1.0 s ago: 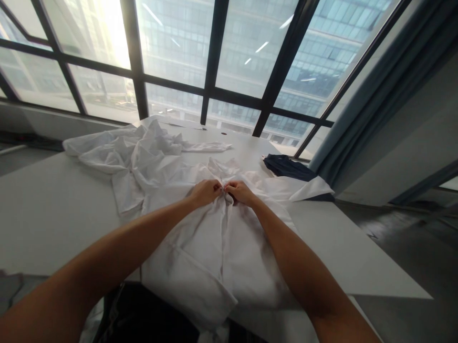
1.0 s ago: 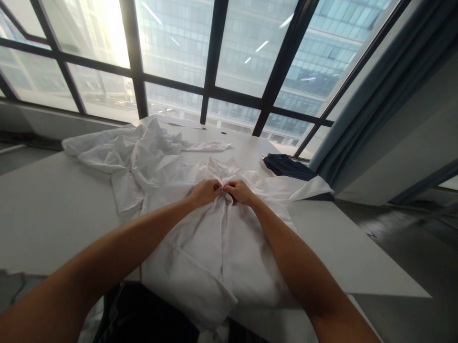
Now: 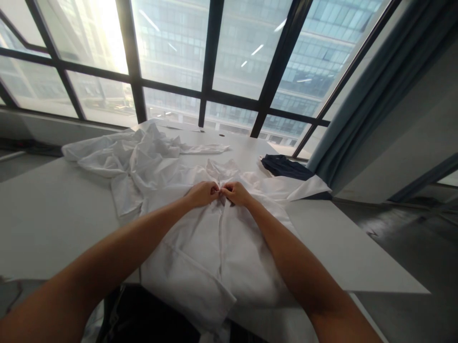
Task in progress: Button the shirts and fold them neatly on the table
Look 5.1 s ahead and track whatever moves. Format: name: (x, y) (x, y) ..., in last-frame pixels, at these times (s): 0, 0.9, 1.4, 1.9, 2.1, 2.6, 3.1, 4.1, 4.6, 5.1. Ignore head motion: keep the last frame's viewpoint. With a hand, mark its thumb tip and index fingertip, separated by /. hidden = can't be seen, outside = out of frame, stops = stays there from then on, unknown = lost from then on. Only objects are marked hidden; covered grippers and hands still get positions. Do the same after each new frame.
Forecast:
white long-sleeved shirt: (216, 235) (217, 236) (217, 236) (217, 236) (217, 236) (215, 236) (216, 237) (217, 224) (144, 153) (135, 171)
left hand: (219, 193)/(218, 194) (220, 192)/(218, 193) (219, 193)/(219, 194) (219, 192)/(218, 194) (219, 194)/(218, 195) (219, 191)/(219, 192) (218, 191)/(219, 193) (191, 171)/(186, 166) unknown
right hand: (221, 190)/(225, 196) (223, 189)/(223, 195) (223, 191)/(221, 193) (224, 189)/(224, 192) (223, 191)/(222, 194) (222, 189)/(220, 192) (222, 191)/(222, 190) (267, 184)/(270, 185) (224, 105)/(228, 108) (203, 164)/(202, 160)

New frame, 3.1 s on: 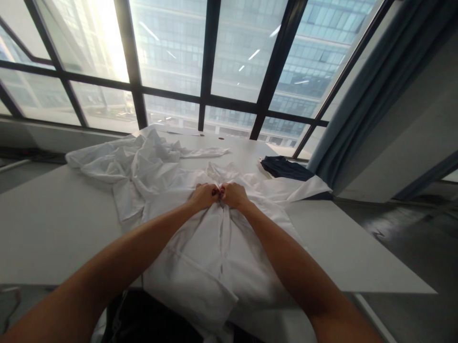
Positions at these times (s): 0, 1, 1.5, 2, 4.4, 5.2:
white long-sleeved shirt: (218, 240) (218, 228) (145, 161) (136, 179) (125, 168) (125, 168)
navy short-sleeved shirt: (288, 171) (288, 171) (288, 171) (288, 171) (204, 214) (198, 231)
left hand: (218, 194)/(219, 195) (191, 175)/(186, 170) unknown
right hand: (222, 194)/(222, 192) (267, 186)/(270, 186) (222, 109)/(226, 113) (203, 168)/(202, 163) (255, 179)/(255, 178) (238, 179)/(241, 179)

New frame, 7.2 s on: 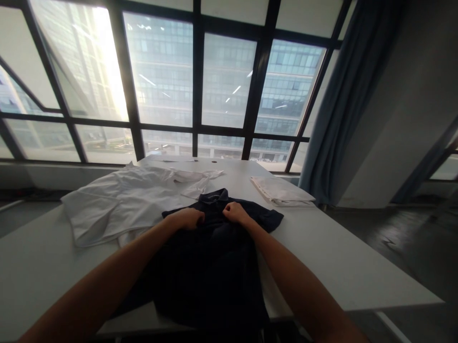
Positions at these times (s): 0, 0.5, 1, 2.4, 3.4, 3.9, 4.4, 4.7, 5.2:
navy short-sleeved shirt: (208, 262) (210, 266) (210, 271) stops
left hand: (196, 227)/(202, 224) (214, 214)/(214, 216) (211, 219)/(212, 220) (213, 220)/(212, 222) (212, 215)/(212, 218) (211, 217)/(211, 221) (212, 220)/(211, 223) (211, 219)/(209, 224) (213, 215)/(211, 214)
right hand: (224, 212)/(223, 214) (219, 212)/(220, 214) (217, 215)/(220, 218) (216, 216)/(221, 220) (216, 215)/(216, 215) (216, 216)/(217, 219) (216, 218)/(216, 220) (216, 219)/(214, 220) (215, 214)/(218, 217)

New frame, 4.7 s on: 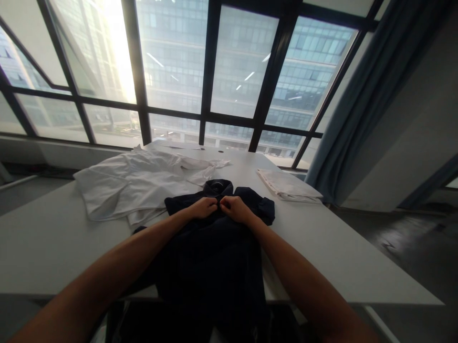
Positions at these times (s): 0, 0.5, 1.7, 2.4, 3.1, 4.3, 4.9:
left hand: (216, 206)/(214, 211) (219, 203)/(217, 202) (217, 207)/(218, 208) (218, 206)/(218, 207) (207, 193)/(209, 193) (217, 200)/(219, 202) (215, 203)/(217, 207)
right hand: (222, 206)/(220, 207) (222, 202)/(224, 205) (222, 205)/(222, 207) (221, 202)/(223, 205) (236, 191)/(236, 195) (223, 198)/(223, 201) (221, 204)/(223, 206)

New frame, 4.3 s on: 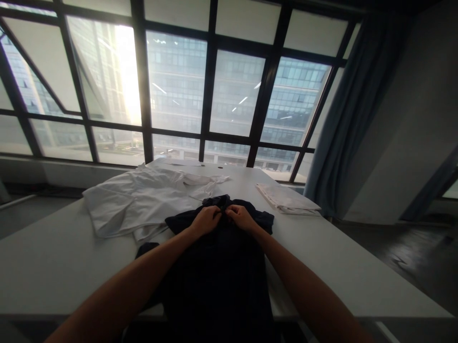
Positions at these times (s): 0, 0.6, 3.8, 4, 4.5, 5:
navy short-sleeved shirt: (218, 269) (220, 274) (150, 208) (134, 214) stops
off-white shirt: (288, 199) (288, 199) (288, 198) (287, 198) (284, 197) (234, 215)
left hand: (220, 214)/(222, 216) (218, 218)/(220, 221) (175, 201)/(169, 195) (177, 200)/(173, 193) (199, 211)/(197, 212) (205, 208)/(205, 206)
right hand: (226, 212)/(226, 216) (224, 218)/(226, 220) (277, 204)/(280, 205) unknown

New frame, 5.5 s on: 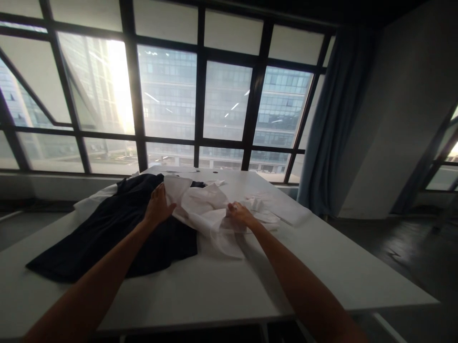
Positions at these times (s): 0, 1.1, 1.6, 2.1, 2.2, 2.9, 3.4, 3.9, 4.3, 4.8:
off-white shirt: (209, 215) (223, 251) (215, 253) (212, 273) (214, 272) (218, 273) stops
left hand: (176, 202)/(171, 188) (183, 221)/(178, 225) (215, 218)/(216, 217) (204, 229)/(202, 225) (209, 223)/(209, 219) (224, 219)/(223, 225) (218, 212)/(217, 218) (221, 214)/(219, 217) (219, 215)/(220, 220) (221, 219)/(222, 222)

